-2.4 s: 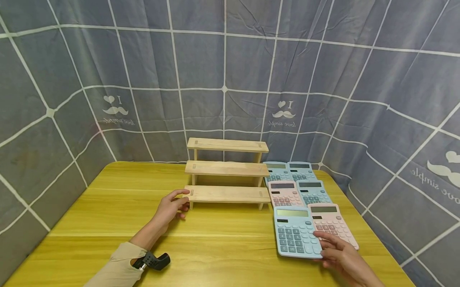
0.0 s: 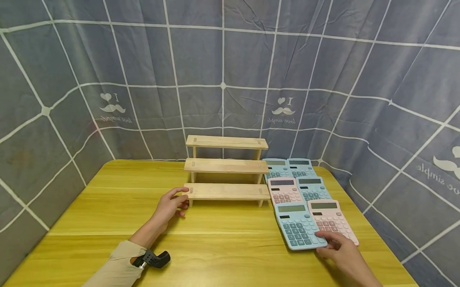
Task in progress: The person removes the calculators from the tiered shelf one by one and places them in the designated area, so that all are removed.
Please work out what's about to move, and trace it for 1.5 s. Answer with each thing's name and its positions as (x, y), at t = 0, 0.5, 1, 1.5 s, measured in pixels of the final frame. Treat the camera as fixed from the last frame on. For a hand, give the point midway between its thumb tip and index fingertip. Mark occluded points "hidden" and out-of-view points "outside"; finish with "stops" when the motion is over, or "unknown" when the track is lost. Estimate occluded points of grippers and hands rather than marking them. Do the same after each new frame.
right hand: (314, 242) (314, 245) (313, 245) (325, 235)

